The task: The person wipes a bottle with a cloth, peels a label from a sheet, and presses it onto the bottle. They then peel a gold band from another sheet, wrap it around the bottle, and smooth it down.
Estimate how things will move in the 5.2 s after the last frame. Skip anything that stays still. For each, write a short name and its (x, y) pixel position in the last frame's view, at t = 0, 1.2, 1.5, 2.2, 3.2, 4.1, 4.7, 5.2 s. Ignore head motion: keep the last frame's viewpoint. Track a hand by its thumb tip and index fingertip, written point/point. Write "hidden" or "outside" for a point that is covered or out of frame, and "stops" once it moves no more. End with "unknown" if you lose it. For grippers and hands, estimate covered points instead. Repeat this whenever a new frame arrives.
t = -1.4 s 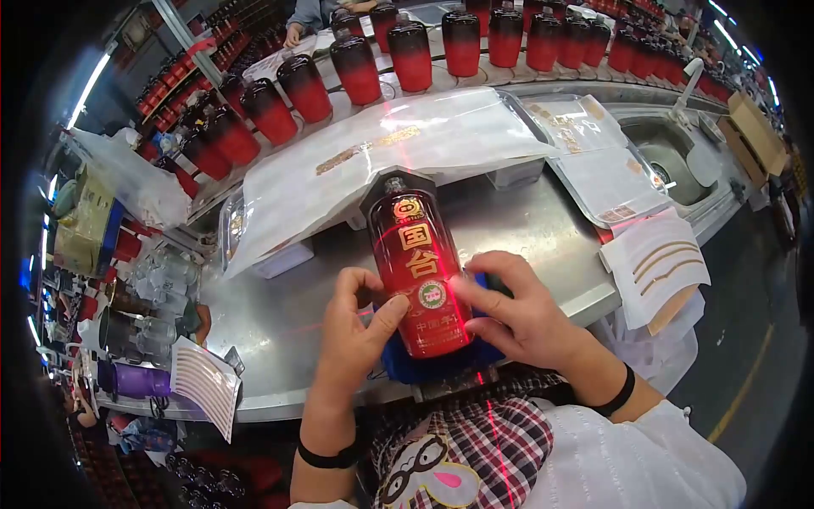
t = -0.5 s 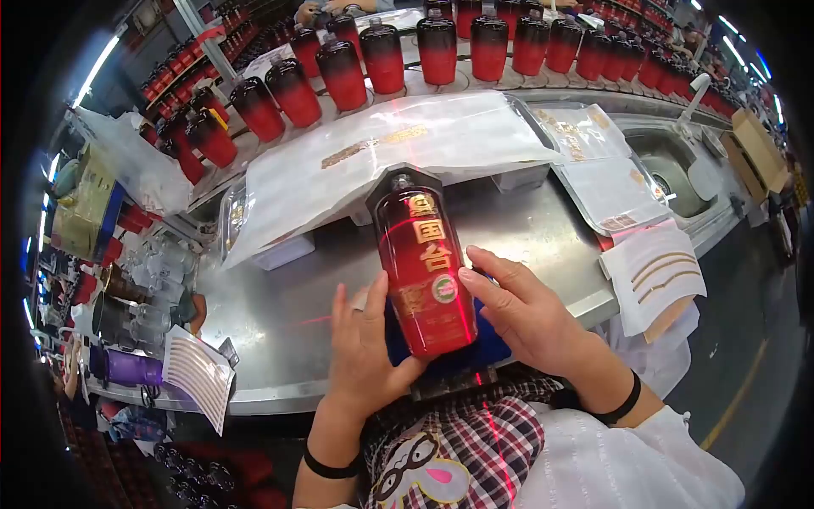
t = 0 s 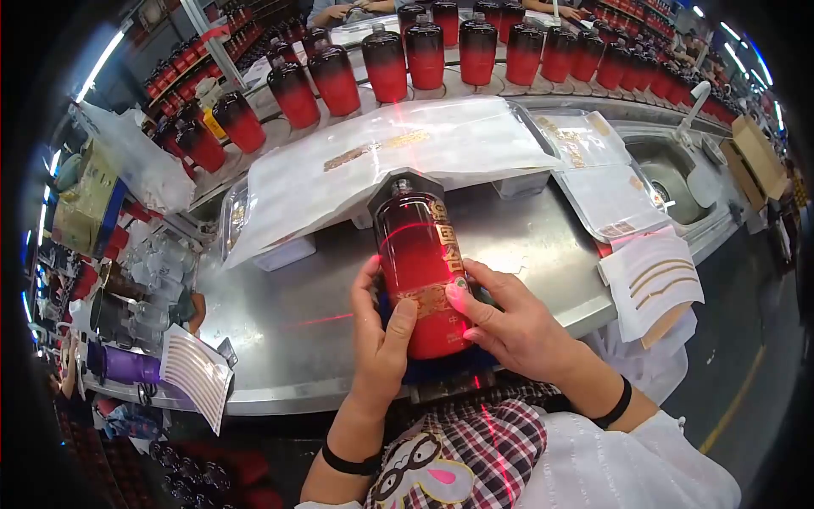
dark green scraper: hidden hidden (492, 299) (492, 299) (477, 300) (487, 305) (498, 299) (488, 338)
left hand: (409, 300)/(380, 259) (442, 353)/(380, 290) (447, 351)/(388, 285) (449, 348)/(405, 287) (450, 350)/(390, 285) (452, 344)/(408, 286) (450, 344)/(458, 291) (448, 345)/(411, 293)
right hand: (467, 335)/(451, 293) (466, 338)/(450, 296) (474, 336)/(461, 293) (466, 337)/(457, 289) (477, 274)/(478, 263) (491, 285)/(491, 266) (497, 275)/(496, 264) (490, 349)/(482, 328)

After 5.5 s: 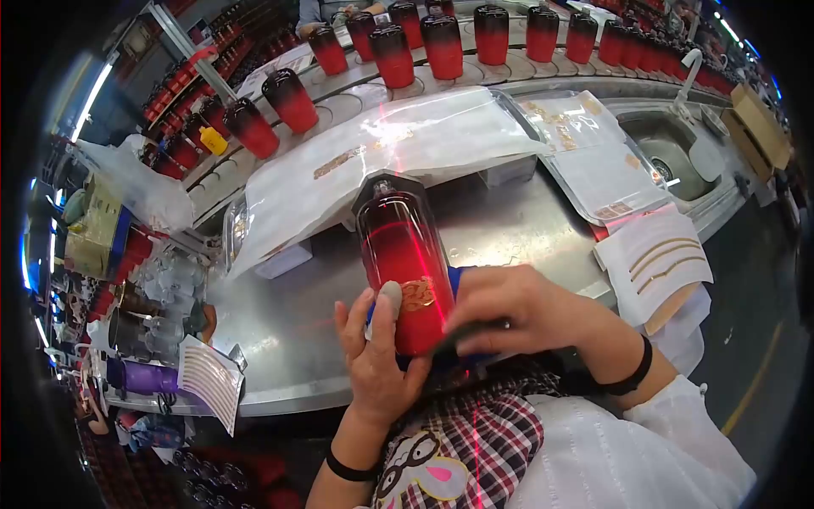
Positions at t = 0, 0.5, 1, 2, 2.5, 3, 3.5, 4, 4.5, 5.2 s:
dark green scraper: (468, 333) (498, 280) (447, 283) (469, 287) (473, 284) (460, 286) (432, 318) (439, 336) (433, 328) (433, 308)
left hand: (431, 343)/(382, 296) (432, 335)/(443, 301) (425, 347)/(387, 307) (423, 343)/(364, 297) (422, 344)/(358, 296) (424, 346)/(351, 295) (430, 342)/(362, 287) stops
right hand: (462, 336)/(449, 312) (490, 295)/(488, 277) (455, 288)/(451, 271) (466, 274)/(470, 274) (460, 270)/(461, 264) (448, 293)/(450, 273) (435, 327)/(427, 305) (438, 343)/(431, 319) (439, 337)/(429, 315) (447, 323)/(435, 301)

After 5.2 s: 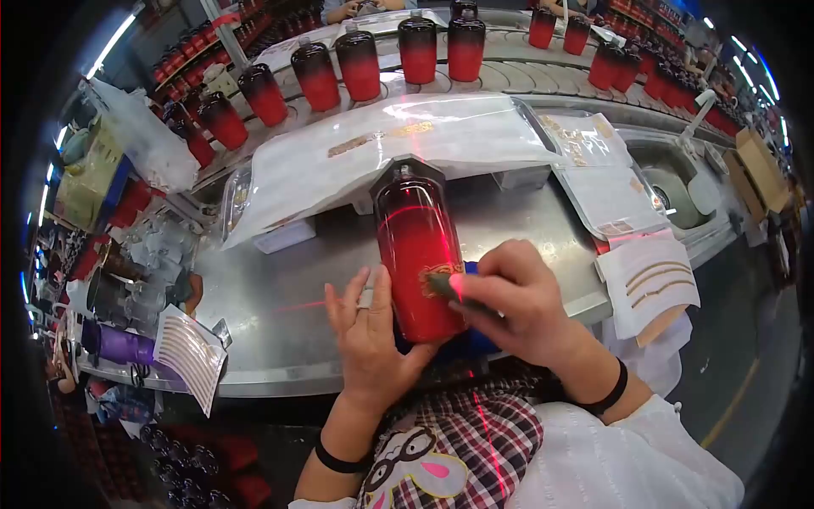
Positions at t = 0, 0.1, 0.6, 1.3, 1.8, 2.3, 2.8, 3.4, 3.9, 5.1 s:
dark green scraper: (458, 294) (461, 337) (484, 287) (483, 288) (483, 287) (482, 289) (484, 287) (486, 285) (498, 285) hidden
left hand: (441, 332)/(383, 270) (440, 333)/(381, 270) (437, 292)/(374, 245) (422, 277)/(391, 236) (416, 277)/(389, 237) (422, 271)/(395, 235) (419, 267)/(395, 233) (454, 332)/(429, 274) (467, 331)/(460, 275) (438, 332)/(384, 270)
right hand: (466, 312)/(463, 285) (455, 344)/(452, 318) (479, 274)/(481, 268) (479, 277)/(479, 270) (479, 277)/(479, 273) (478, 275)/(481, 272) (480, 274)/(480, 268) (483, 271)/(484, 269) (495, 271)/(497, 267) (603, 283)/(591, 261)

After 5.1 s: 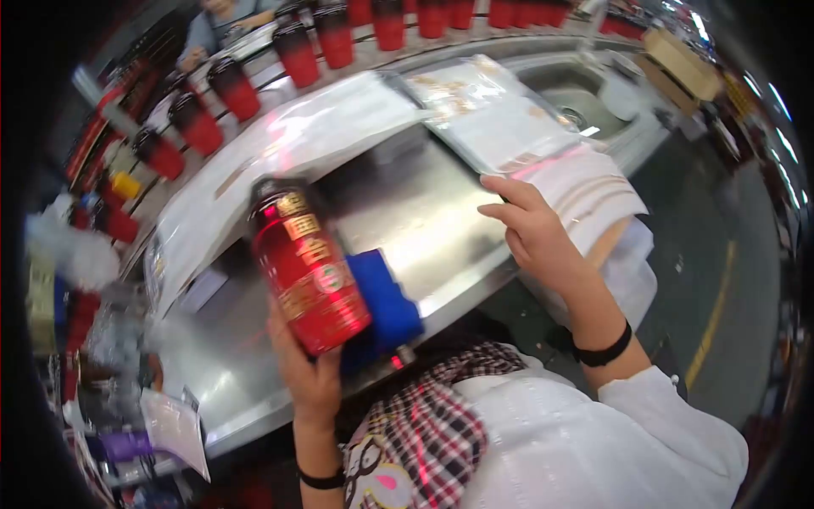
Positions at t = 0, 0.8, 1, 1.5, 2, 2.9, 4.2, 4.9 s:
thin gold band: (603, 201) (603, 201) (603, 201) (594, 208) (595, 207) (472, 223) (337, 338) (326, 343)
left hand: (338, 339)/(277, 294) (325, 336)/(277, 300) (329, 337)/(279, 302) (328, 338)/(279, 301) (332, 339)/(281, 301) (359, 333)/(276, 293) (341, 344)/(333, 350) (330, 349)/(321, 356)
right hand: (511, 227)/(487, 209) (593, 222)/(582, 206) (602, 220)/(592, 207) (597, 220)/(593, 208) (598, 214)/(600, 211) (473, 241)/(473, 241) (375, 322)/(384, 304) (375, 327)/(378, 312)

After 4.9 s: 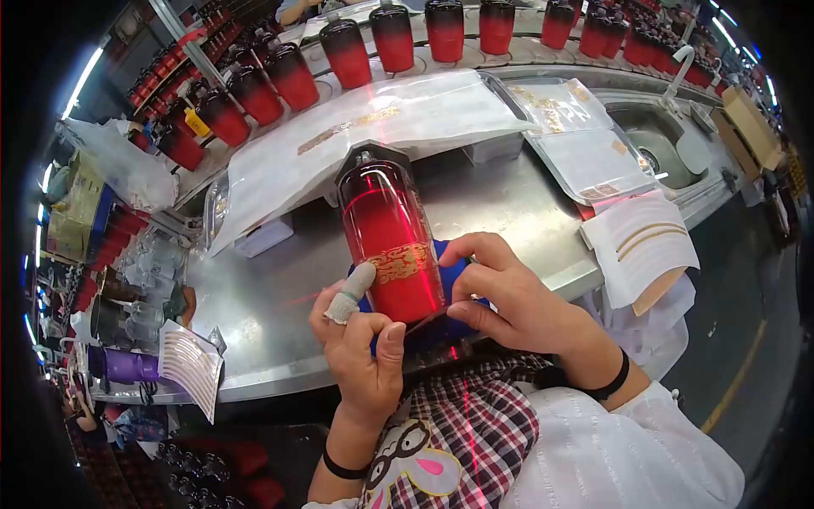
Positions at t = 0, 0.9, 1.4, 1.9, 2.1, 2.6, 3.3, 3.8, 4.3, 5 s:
left hand: (407, 324)/(391, 328) (409, 326)/(399, 322) (449, 341)/(414, 312) (435, 324)/(420, 317) (425, 321)/(413, 319) (413, 328)/(397, 321) (436, 325)/(430, 316) (425, 332)/(412, 313) (419, 318)/(410, 308) (398, 320)/(399, 314)
right hand: (454, 313)/(461, 299) (447, 325)/(450, 305) (447, 319)/(452, 306) (442, 326)/(452, 312) (443, 322)/(453, 308) (442, 322)/(454, 308) (434, 313)/(435, 307) (443, 302)/(440, 304) (437, 318)/(435, 309) (450, 319)/(452, 309)

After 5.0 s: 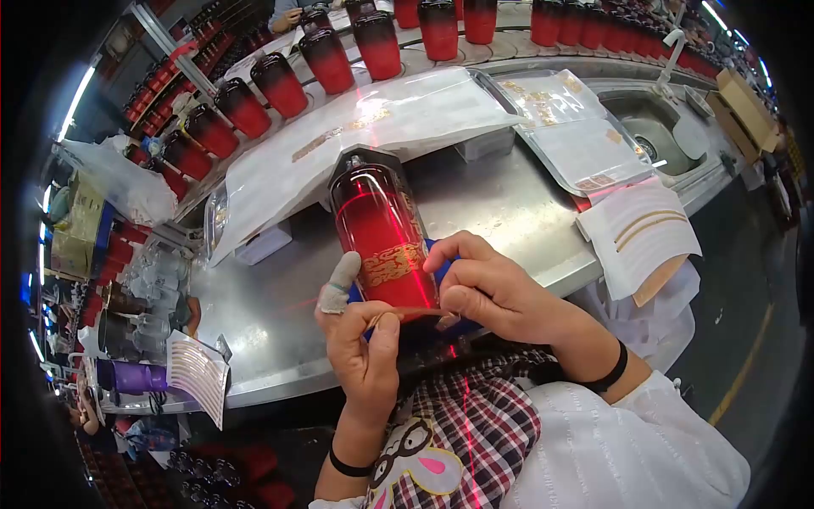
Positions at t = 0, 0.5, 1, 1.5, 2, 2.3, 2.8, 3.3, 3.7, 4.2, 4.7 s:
left hand: (393, 319)/(394, 313) (406, 328)/(406, 319) (387, 318)/(380, 321) (377, 316)/(371, 319) (360, 315)/(353, 299) (357, 316)/(354, 300) (363, 316)/(356, 297) (365, 318)/(356, 294) (379, 321)/(351, 288) (397, 316)/(348, 278) (393, 317)/(349, 279)
right hand: (443, 315)/(446, 305) (436, 323)/(441, 309) (432, 309)/(442, 305) (431, 312)/(442, 301) (437, 306)/(446, 300) (437, 306)/(446, 300) (438, 309)/(447, 299) (438, 309)/(449, 299) (439, 307)/(450, 302) (441, 308)/(451, 299) (440, 296)/(451, 295)

